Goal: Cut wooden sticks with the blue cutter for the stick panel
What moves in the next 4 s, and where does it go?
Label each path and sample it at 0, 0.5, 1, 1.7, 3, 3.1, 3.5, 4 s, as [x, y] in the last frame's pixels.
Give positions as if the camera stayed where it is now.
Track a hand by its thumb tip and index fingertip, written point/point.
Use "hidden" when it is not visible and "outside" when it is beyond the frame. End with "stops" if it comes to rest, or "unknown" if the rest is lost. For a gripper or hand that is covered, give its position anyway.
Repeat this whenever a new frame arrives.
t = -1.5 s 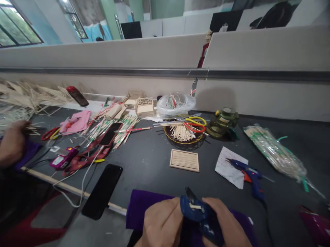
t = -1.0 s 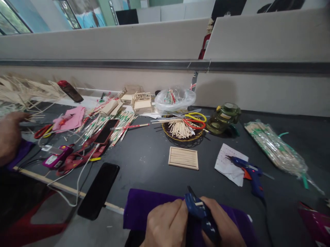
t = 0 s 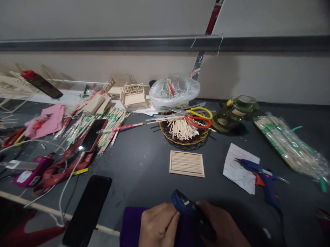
blue cutter: [192, 212] [186, 207] [186, 203] [183, 199] [183, 197] [184, 196] [208, 207] [219, 216]
small bunch of short wooden sticks: [186, 203] [179, 196] [177, 194] [176, 190] hidden hidden [162, 184] [168, 195]
left hand: [176, 212]/[183, 217] [172, 203]/[177, 215] [173, 201]/[175, 215] [174, 198]/[174, 209] [176, 199]/[173, 207] [175, 196]/[172, 203] [165, 188]/[167, 188] [172, 203]/[172, 201]
right hand: [205, 226]/[195, 215] [196, 217]/[189, 213] [198, 218]/[189, 204] [193, 211]/[189, 209] [192, 205]/[190, 206] [193, 205]/[190, 207] [215, 217]/[207, 196] [190, 208]/[184, 198]

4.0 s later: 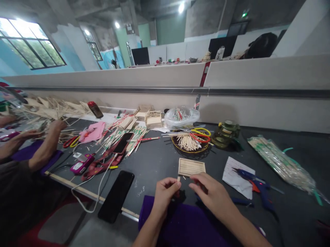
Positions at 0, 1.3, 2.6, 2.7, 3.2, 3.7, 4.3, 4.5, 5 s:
blue cutter: [219, 204] [219, 204] [219, 204] [219, 204] [219, 204] [219, 204] [221, 203] [217, 191] [224, 201]
small bunch of short wooden sticks: [178, 179] [179, 182] [173, 177] [172, 176] [176, 175] [180, 177] [179, 176] [180, 174] hidden
left hand: [181, 182]/[181, 185] [181, 184]/[180, 183] [175, 178]/[176, 178] [175, 177]/[176, 178] [179, 176]/[180, 177] [182, 179]/[182, 180] [181, 178]/[181, 178] [184, 176]/[184, 176] [208, 193]/[211, 198]
right hand: [193, 184]/[189, 181] [236, 206]/[237, 214] [196, 146]/[196, 151] [195, 150]/[195, 155] [218, 219]/[211, 191] [263, 207]/[259, 201] [244, 220]/[224, 194] [243, 214]/[225, 189] [247, 220]/[230, 194]

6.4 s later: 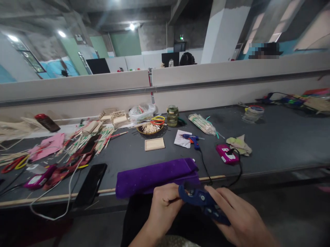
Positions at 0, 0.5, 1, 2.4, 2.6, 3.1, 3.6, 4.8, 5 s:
blue cutter: [202, 200] [225, 209] [178, 156] stops
small bunch of short wooden sticks: hidden [186, 186] [145, 161] [149, 143] [148, 143] [145, 141] [151, 143] hidden hidden
left hand: [186, 196]/[195, 200] [184, 188]/[187, 188] [148, 162]/[149, 164] [146, 143]/[150, 143] [146, 144]/[150, 144] [146, 140]/[147, 139] [148, 142]/[151, 140] [122, 150]/[128, 155] unknown
right hand: [220, 211]/[206, 190] [230, 220]/[225, 199] [180, 166]/[181, 153] [146, 143]/[147, 147] [146, 141]/[147, 146] [146, 140]/[146, 142] [155, 137]/[152, 141] [145, 148]/[146, 153] [144, 148]/[144, 153]

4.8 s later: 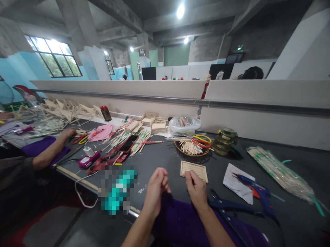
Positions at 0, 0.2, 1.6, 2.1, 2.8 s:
black smartphone: [119, 191] [119, 191] [174, 166] [178, 162] [165, 155]
right hand: [186, 174]/[185, 181] [185, 174]/[183, 180] [185, 153]/[172, 155] [188, 150]/[172, 151] [188, 155]/[186, 152]

